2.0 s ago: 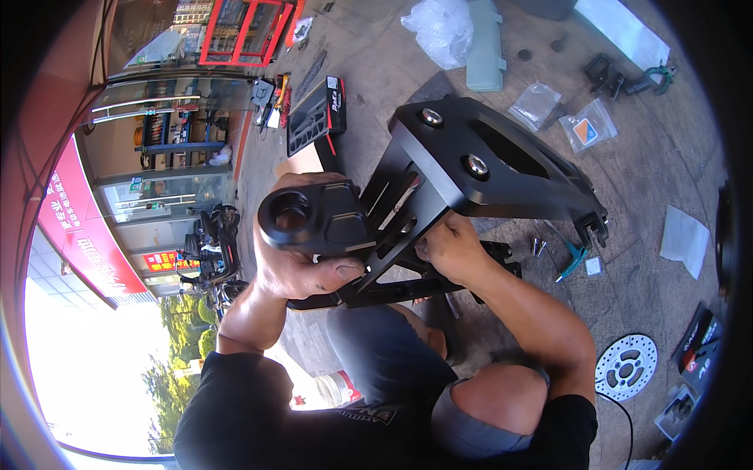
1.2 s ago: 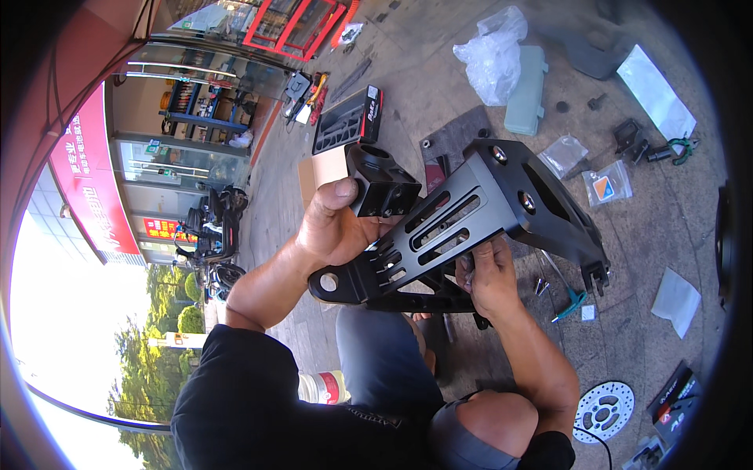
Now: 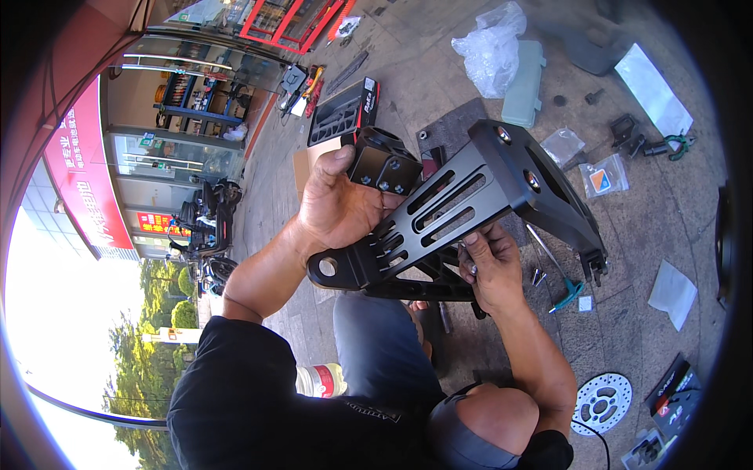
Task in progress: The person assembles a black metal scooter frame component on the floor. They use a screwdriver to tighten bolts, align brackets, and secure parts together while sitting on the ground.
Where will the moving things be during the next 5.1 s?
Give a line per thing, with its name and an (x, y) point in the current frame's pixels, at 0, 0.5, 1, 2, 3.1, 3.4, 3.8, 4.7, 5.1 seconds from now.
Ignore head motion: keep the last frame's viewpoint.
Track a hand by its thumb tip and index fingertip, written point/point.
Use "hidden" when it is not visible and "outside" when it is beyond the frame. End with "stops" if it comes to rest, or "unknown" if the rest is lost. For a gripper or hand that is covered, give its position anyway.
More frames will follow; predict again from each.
black metal swingarm frame: (488, 194) (489, 194) (494, 197) (494, 193) (496, 188) (500, 196) (498, 194) (495, 214) (492, 224)
black mounting block with round hole: (384, 162) (388, 162) (389, 162) (389, 160) (400, 197) (405, 204) (394, 199) (378, 221) (370, 236)
left hand: (333, 145)/(389, 139) (346, 152)/(401, 138) (349, 156)/(407, 142) (344, 150)/(401, 138) (424, 255)/(418, 177) (421, 268)/(432, 168) (426, 258)/(427, 171) (420, 280)/(425, 177) (416, 290)/(428, 190)
right hand: (468, 233)/(468, 233) (472, 236)/(472, 231) (477, 244)/(473, 230) (479, 245)/(474, 234) (482, 247)/(478, 238) (484, 247)/(479, 239) (492, 246)/(486, 238) (499, 260)/(490, 250) (487, 263)/(481, 248)

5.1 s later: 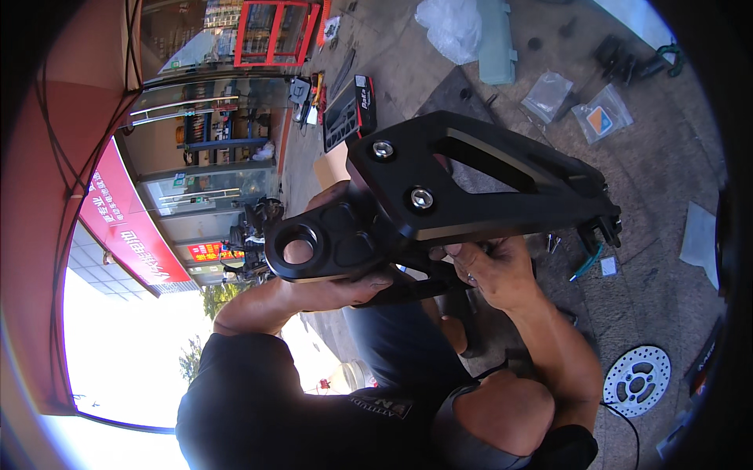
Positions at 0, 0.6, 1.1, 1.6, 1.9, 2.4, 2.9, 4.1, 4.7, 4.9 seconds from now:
black mounting block with round hole: (324, 243) (321, 251) (323, 253) (322, 254) (320, 255) (319, 253) (317, 253) (303, 256) stops
silver bolt: hidden hidden hidden hidden hidden hidden hidden (579, 286) (603, 296) (603, 299)
left hand: (384, 282)/(367, 190) (376, 293)/(370, 209) (379, 297)/(350, 193) (374, 294)/(364, 193) (376, 295)/(369, 193) (375, 296)/(368, 197) (373, 291)/(366, 202) (372, 308)/(346, 198) stops
right hand: (448, 247)/(441, 232) (448, 248)/(445, 232) (451, 249)/(445, 235) (452, 249)/(446, 239) (450, 256)/(444, 237) (446, 255)/(442, 238) (443, 259)/(441, 234) (574, 293)/(578, 282) (603, 305)/(606, 294) (604, 302)/(607, 292)

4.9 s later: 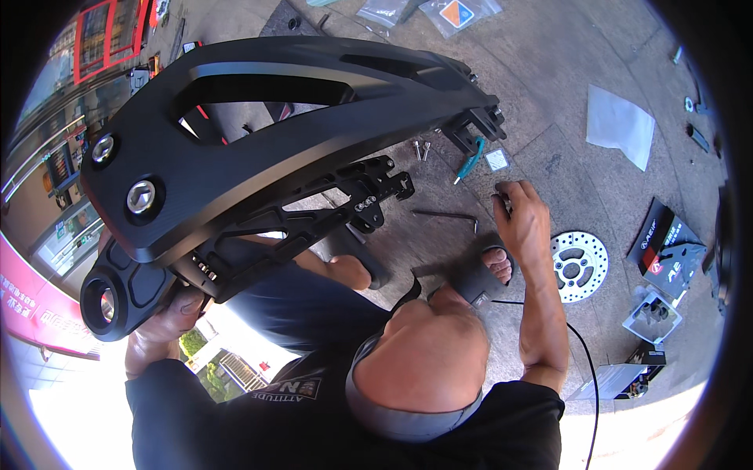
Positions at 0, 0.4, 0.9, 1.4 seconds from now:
black metal swingarm frame: (253, 162) (261, 173) (268, 158) (272, 144)
black mounting block with round hole: (127, 289) (142, 280) (158, 261) (170, 236)
silver bolt: (501, 196) (422, 189) (344, 203) (240, 226)
left hand: (215, 316)/(152, 203) (216, 319)/(162, 196) (227, 278)/(165, 187) (228, 260)/(173, 182)
right hand: (503, 199)/(504, 188) (435, 195)/(431, 182) (253, 211)/(233, 195) (249, 202)/(233, 189)

